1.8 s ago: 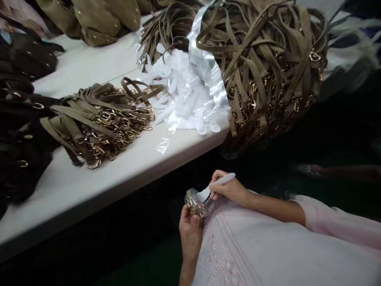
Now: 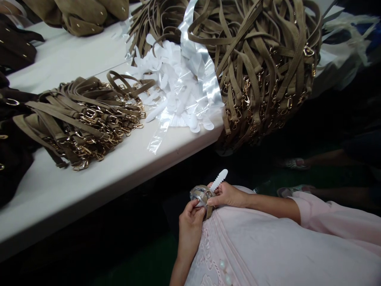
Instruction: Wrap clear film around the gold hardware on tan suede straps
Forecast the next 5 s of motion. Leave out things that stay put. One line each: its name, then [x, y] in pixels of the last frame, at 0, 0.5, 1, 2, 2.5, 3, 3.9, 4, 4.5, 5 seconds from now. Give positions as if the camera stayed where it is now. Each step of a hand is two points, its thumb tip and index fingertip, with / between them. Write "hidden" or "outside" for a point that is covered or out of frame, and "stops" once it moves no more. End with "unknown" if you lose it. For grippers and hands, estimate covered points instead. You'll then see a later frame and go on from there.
coiled tan strap with film-wrapped hardware: [201, 198] [200, 194] [165, 171] [146, 138] [145, 136] [149, 137] [147, 136] [150, 137] [148, 134] [144, 132]
white serrated plastic tie: [217, 182] [217, 181] [194, 162] [161, 140] [153, 138] hidden hidden hidden hidden hidden
left hand: [205, 206]/[202, 201] [206, 207]/[200, 193] [169, 187]/[167, 170] [147, 145]/[152, 144] [150, 144]/[155, 145] [150, 147]/[151, 144] [150, 151]/[155, 151] [150, 149]/[157, 148] [155, 145]/[159, 144] [149, 145]/[156, 144]
right hand: [209, 203]/[207, 195] [207, 199]/[203, 195] [176, 174]/[165, 178] [162, 144]/[157, 143] [157, 138]/[144, 129] [162, 142]/[160, 148] [164, 143]/[164, 147] [166, 144]/[165, 147] [165, 146]/[165, 150] [151, 145]/[150, 148]

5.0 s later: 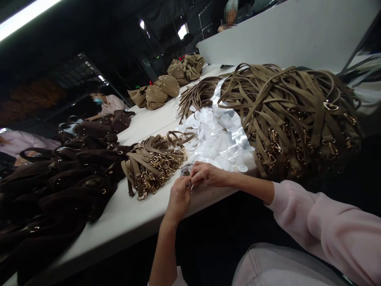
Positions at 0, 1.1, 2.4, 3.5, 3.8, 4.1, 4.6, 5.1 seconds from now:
left hand: [191, 185]/[196, 184] [187, 175]/[188, 176] [186, 179]/[187, 178] [184, 180]/[185, 181] [185, 180]/[188, 182] [185, 182]/[189, 181] [185, 181]/[188, 181] [185, 177]/[185, 178]
right hand: [193, 185]/[192, 188] [189, 176]/[190, 175] [189, 176]/[190, 177] [188, 179]/[189, 178] [189, 179]/[189, 178] [190, 179]/[188, 178] [191, 179]/[189, 182] [198, 180]/[197, 186]

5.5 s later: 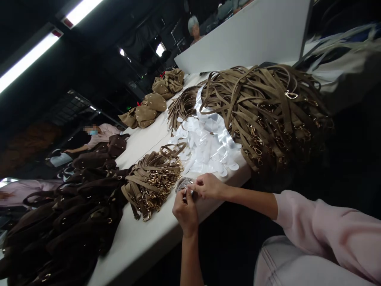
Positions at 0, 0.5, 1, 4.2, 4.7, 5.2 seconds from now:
coiled tan strap with film-wrapped hardware: [186, 189] [183, 194] [184, 193] [160, 144] stops
long tan suede strap with holes: hidden hidden hidden [265, 192] [201, 240] [250, 201]
left hand: [189, 189]/[190, 192] [175, 193]/[179, 197] [180, 192]/[183, 194] [159, 209]/[155, 194] [214, 248]/[218, 230] unknown

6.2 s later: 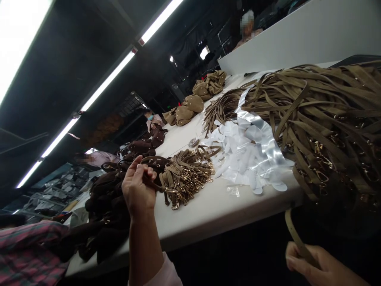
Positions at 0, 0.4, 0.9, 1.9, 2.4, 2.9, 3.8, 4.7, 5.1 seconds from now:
long tan suede strap with holes: [299, 242] [264, 220] [253, 228] [261, 240] [254, 242] [251, 253] [265, 261] [270, 268] [270, 272]
short tan strap with gold buckle: [154, 185] [223, 239] [261, 276] [259, 258] [227, 238] [221, 240] [268, 268] [253, 265] [261, 274]
left hand: [146, 163]/[142, 156] [223, 252]/[208, 223] outside/[257, 265] [257, 260]/[260, 258] [231, 242]/[226, 236] [226, 243]/[218, 237] [262, 278]/[266, 270] [256, 273]/[250, 257] [262, 279]/[257, 258]
right hand: [286, 254]/[297, 274] [255, 223]/[243, 232] [245, 247]/[238, 240] [281, 262]/[274, 259] [270, 252]/[276, 259] [265, 260]/[265, 267] [264, 259]/[264, 269] [282, 273]/[272, 280] [276, 275]/[276, 285]

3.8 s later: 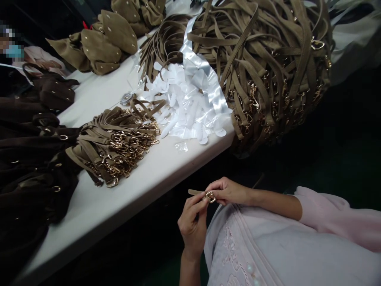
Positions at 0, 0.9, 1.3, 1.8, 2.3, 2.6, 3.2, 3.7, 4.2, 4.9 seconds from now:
long tan suede strap with holes: [207, 195] [210, 197] [210, 201] [201, 198] [187, 201] [185, 204] [183, 213] [186, 212] [217, 185] [219, 179]
short tan strap with gold buckle: [210, 199] [198, 202] [204, 205] [192, 204] [204, 202] [194, 205] [208, 205] [209, 204] [212, 202] [217, 197]
left hand: [205, 207]/[208, 201] [201, 206]/[196, 197] [205, 208]/[202, 195] [189, 204]/[185, 197] [201, 203]/[198, 195] [190, 206]/[188, 198] [206, 208]/[203, 199] [207, 209]/[205, 200] [217, 196]/[218, 192] [215, 194]/[214, 192]
right hand: [207, 194]/[206, 200] [218, 197]/[211, 204] [215, 201]/[213, 206] [217, 197]/[210, 200] [210, 199]/[209, 205] [221, 197]/[214, 198] [221, 199]/[215, 201] [220, 197]/[211, 197] [213, 192]/[211, 190] [216, 189]/[214, 191]

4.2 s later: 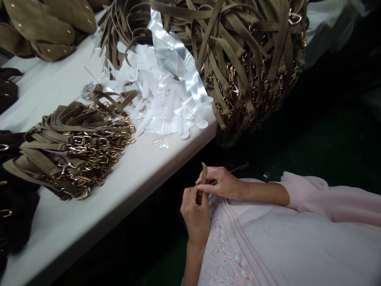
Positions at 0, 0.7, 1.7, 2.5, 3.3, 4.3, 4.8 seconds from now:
long tan suede strap with holes: [203, 180] [205, 173] [204, 193] [187, 205] [196, 214] [211, 212] [209, 202]
short tan strap with gold buckle: [199, 198] [204, 192] [197, 192] [201, 192] [213, 200] [207, 203] [211, 196]
left hand: [204, 190]/[204, 187] [202, 189]/[201, 186] [205, 185]/[202, 181] [195, 189]/[198, 184] [211, 206]/[209, 195] [210, 206]/[212, 198] [211, 206]/[210, 199]
right hand: [199, 188]/[197, 186] [202, 184]/[200, 186] [205, 186]/[199, 183] [211, 202]/[205, 203] [223, 192]/[224, 198] [213, 201]/[222, 203] [211, 191]/[218, 192]

